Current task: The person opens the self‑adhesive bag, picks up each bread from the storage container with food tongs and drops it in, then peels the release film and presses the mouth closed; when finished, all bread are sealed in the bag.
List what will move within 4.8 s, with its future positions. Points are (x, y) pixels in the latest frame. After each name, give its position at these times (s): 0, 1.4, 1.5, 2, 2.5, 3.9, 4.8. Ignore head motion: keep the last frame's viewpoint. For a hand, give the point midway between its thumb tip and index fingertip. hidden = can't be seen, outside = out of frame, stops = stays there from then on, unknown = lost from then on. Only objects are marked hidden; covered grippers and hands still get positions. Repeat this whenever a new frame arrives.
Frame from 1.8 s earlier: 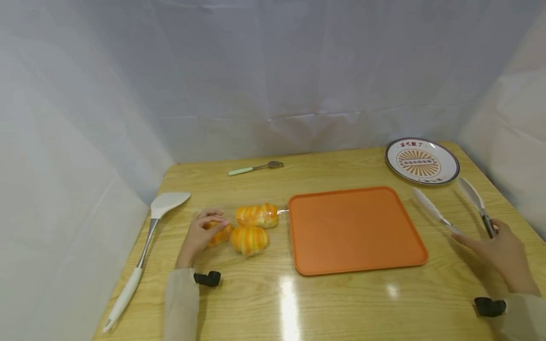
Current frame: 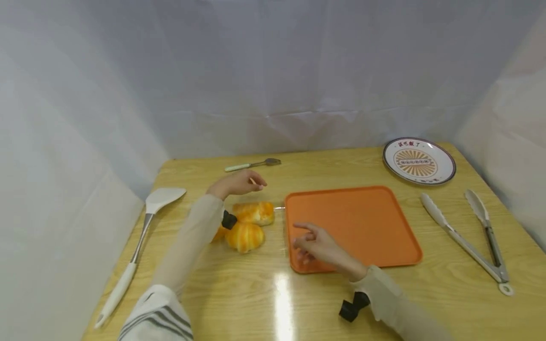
clear plastic bag of bread rolls: (241, 224) (245, 207) (247, 204) (247, 200) (246, 199) (241, 191) (240, 198)
left hand: (257, 186) (222, 166) (215, 164) (197, 168) (196, 167) (187, 167) (184, 170)
right hand: (286, 229) (274, 206) (275, 196) (274, 178) (276, 168) (264, 177) (263, 185)

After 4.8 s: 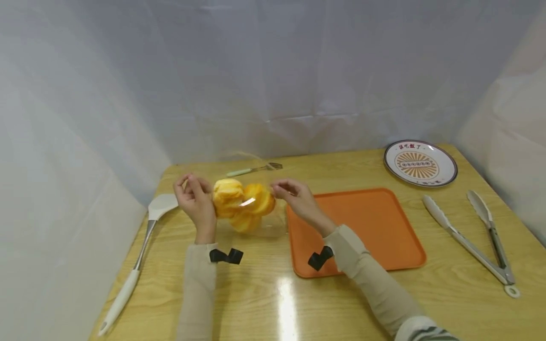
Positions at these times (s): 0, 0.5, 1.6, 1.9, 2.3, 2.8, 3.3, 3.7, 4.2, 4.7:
left hand: (187, 174) (188, 173) (205, 194) (200, 191) (200, 189) (198, 190) (198, 183) (198, 187) (195, 187) (193, 189)
right hand: (265, 188) (267, 193) (268, 197) (265, 202) (275, 189) (265, 190) (265, 181) (264, 185) (271, 186) (264, 190)

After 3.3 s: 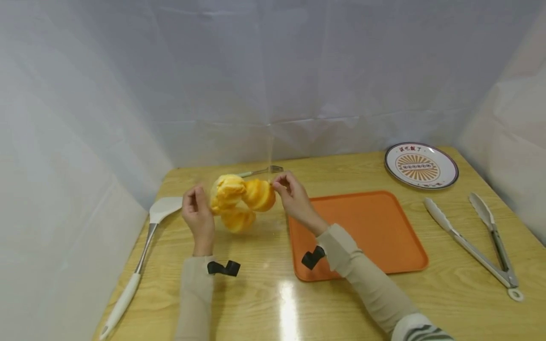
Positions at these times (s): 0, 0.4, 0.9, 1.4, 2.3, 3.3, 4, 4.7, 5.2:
clear plastic bag of bread rolls: (241, 198) (244, 202) (241, 202) (241, 203) (239, 203) (250, 220) (253, 218) (245, 210) (242, 204)
left hand: (198, 186) (199, 191) (195, 190) (193, 193) (193, 192) (195, 193) (203, 203) (201, 195) (192, 185)
right hand: (265, 184) (265, 188) (272, 189) (265, 193) (265, 191) (266, 197) (271, 193) (263, 186) (269, 180)

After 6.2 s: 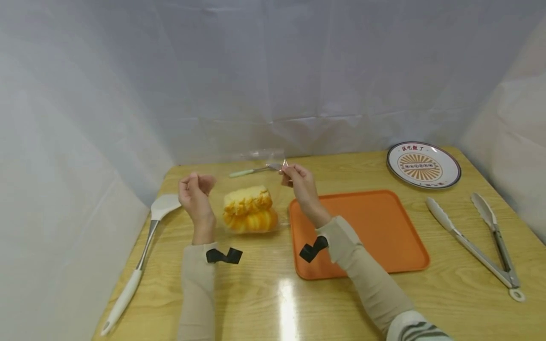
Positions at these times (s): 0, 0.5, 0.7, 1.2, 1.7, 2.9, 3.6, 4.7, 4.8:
right hand: (275, 170) (277, 165) (273, 157) (192, 174) (189, 170) (194, 178) (194, 169) (215, 169) (219, 167)

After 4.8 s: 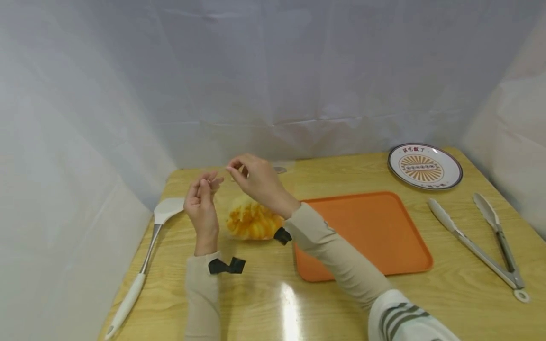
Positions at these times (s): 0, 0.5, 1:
thin translucent release film strip: (220, 170) (254, 161) (301, 153)
right hand: (223, 169) (276, 154) (332, 148)

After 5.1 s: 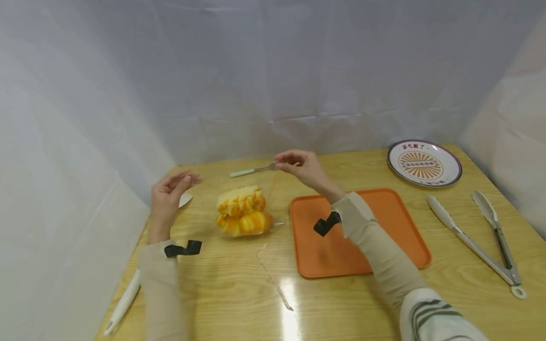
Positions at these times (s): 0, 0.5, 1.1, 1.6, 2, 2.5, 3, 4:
left hand: (188, 174) (186, 177) (184, 180) (187, 181) (200, 171) (221, 181) (218, 184) (202, 181)
right hand: (269, 164) (267, 164) (269, 167) (268, 169) (262, 164) (230, 181) (239, 180) (264, 174)

